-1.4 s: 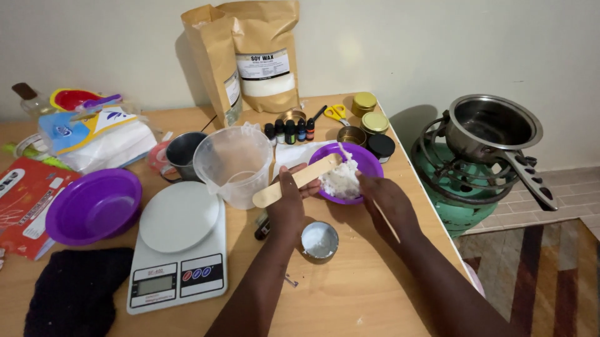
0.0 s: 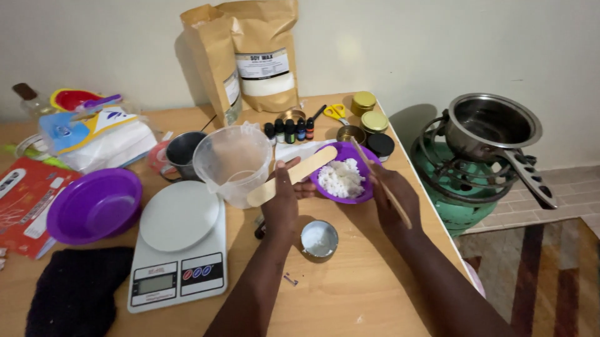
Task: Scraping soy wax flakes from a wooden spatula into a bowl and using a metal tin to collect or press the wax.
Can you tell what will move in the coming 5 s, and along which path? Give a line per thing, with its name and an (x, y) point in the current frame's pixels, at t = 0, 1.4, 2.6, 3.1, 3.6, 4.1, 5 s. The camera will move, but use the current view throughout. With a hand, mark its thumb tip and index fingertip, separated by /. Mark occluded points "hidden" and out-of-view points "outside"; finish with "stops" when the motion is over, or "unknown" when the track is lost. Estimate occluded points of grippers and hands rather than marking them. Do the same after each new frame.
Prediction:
wooden spatula: (292, 176) (296, 174) (306, 173) (317, 176) (307, 171) (308, 171) (301, 168)
wooden spatula: (381, 183) (373, 202) (367, 197) (389, 175) (360, 204) (361, 204) (383, 195)
left hand: (278, 166)/(297, 157) (288, 173)/(295, 160) (308, 167)/(310, 157) (319, 176)/(323, 163) (294, 167)/(303, 157) (294, 165)/(306, 156) (284, 166)/(299, 157)
right hand: (372, 176)/(375, 165) (362, 196)/(359, 181) (360, 201)/(354, 185) (380, 170)/(379, 165) (356, 206)/(347, 192) (355, 205)/(348, 191) (372, 190)/(372, 174)

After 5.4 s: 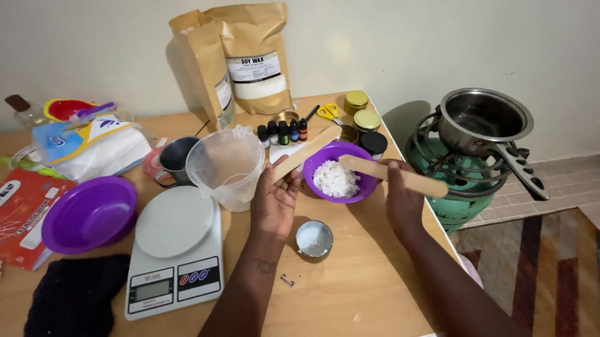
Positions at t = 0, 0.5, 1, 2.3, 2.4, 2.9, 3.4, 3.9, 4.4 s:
wooden spatula: (292, 162) (298, 158) (276, 183) (360, 187) (375, 184) (410, 141) (404, 157) (396, 159) (410, 161)
wooden spatula: (393, 175) (380, 172) (383, 174) (368, 175) stops
small round metal tin: (314, 240) (314, 240) (314, 240) (313, 243) (312, 239) (317, 159) (321, 150) (315, 152) (319, 251)
left hand: (268, 167)/(285, 158) (274, 166)/(292, 160) (264, 188)/(273, 174) (315, 271)/(305, 231) (320, 268)/(305, 223) (326, 182)/(308, 138) (333, 171)/(316, 137) (326, 169)/(306, 139) (320, 281)/(321, 234)
right hand: (393, 163)/(378, 164) (388, 162)/(395, 165) (441, 161)/(459, 164) (354, 184)/(356, 175) (371, 179)/(375, 174) (427, 131)/(415, 132) (411, 148)/(406, 154) (394, 151)/(393, 156) (419, 143)/(410, 151)

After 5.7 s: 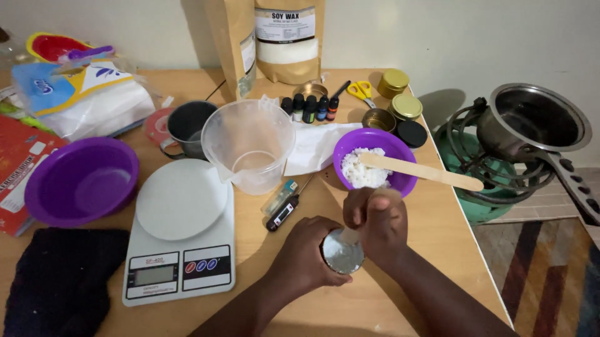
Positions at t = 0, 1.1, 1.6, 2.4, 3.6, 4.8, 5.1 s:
wooden spatula: (364, 220) (369, 222) (372, 207) (378, 215) (360, 216) (375, 213) (371, 209)
left hand: (350, 283)/(342, 233) (348, 283)/(344, 234) (349, 286)/(347, 236) (349, 285)/(349, 237) (343, 289)/(330, 257) (345, 287)/(341, 233) (345, 287)/(339, 236)
right hand: (381, 199)/(360, 227) (384, 199)/(366, 226) (390, 166)/(370, 203) (405, 181)/(388, 213) (392, 170)/(369, 207) (415, 185)/(383, 211) (411, 179)/(379, 204)

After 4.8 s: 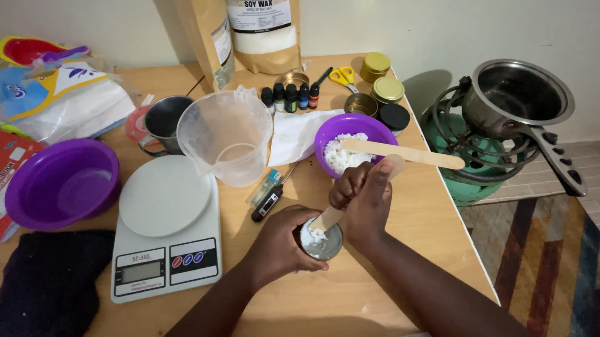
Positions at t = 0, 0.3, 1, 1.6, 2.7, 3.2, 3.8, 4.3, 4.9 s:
wooden spatula: (352, 197) (350, 193) (352, 196) (358, 202) (359, 201) (348, 225) (355, 202) (354, 221) (361, 209)
left hand: (329, 271)/(324, 220) (330, 272)/(323, 222) (330, 273)/(326, 221) (331, 271)/(332, 220) (336, 276)/(332, 223) (334, 275)/(341, 228) (337, 276)/(332, 220) (335, 276)/(338, 224) (337, 277)/(333, 223)
right hand: (390, 165)/(361, 195) (387, 160)/(358, 188) (381, 162)/(356, 192) (392, 174)/(367, 205) (387, 158)/(370, 194) (359, 207)/(346, 228) (387, 159)/(368, 194) (381, 200)/(365, 226) (398, 188)/(375, 210)

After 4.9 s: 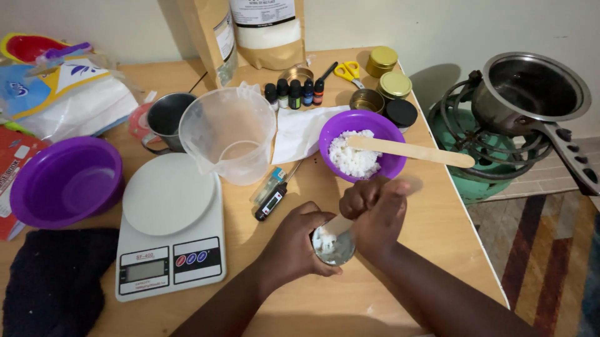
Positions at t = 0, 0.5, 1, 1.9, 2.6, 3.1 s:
wooden spatula: (366, 209) (355, 199) (357, 250) (367, 200) (359, 210) (374, 227)
small round metal tin: (333, 243) (335, 246) (329, 242) (332, 242) (340, 256) (331, 239)
left hand: (341, 277)/(337, 222) (338, 279)/(322, 239) (346, 263)/(330, 249) (342, 274)/(333, 225) (331, 280)/(331, 252) (341, 260)/(336, 218)
right hand: (405, 188)/(380, 210) (387, 162)/(361, 196) (360, 249)/(344, 253) (368, 174)/(374, 203) (354, 189)/(367, 211) (371, 199)/(372, 233)

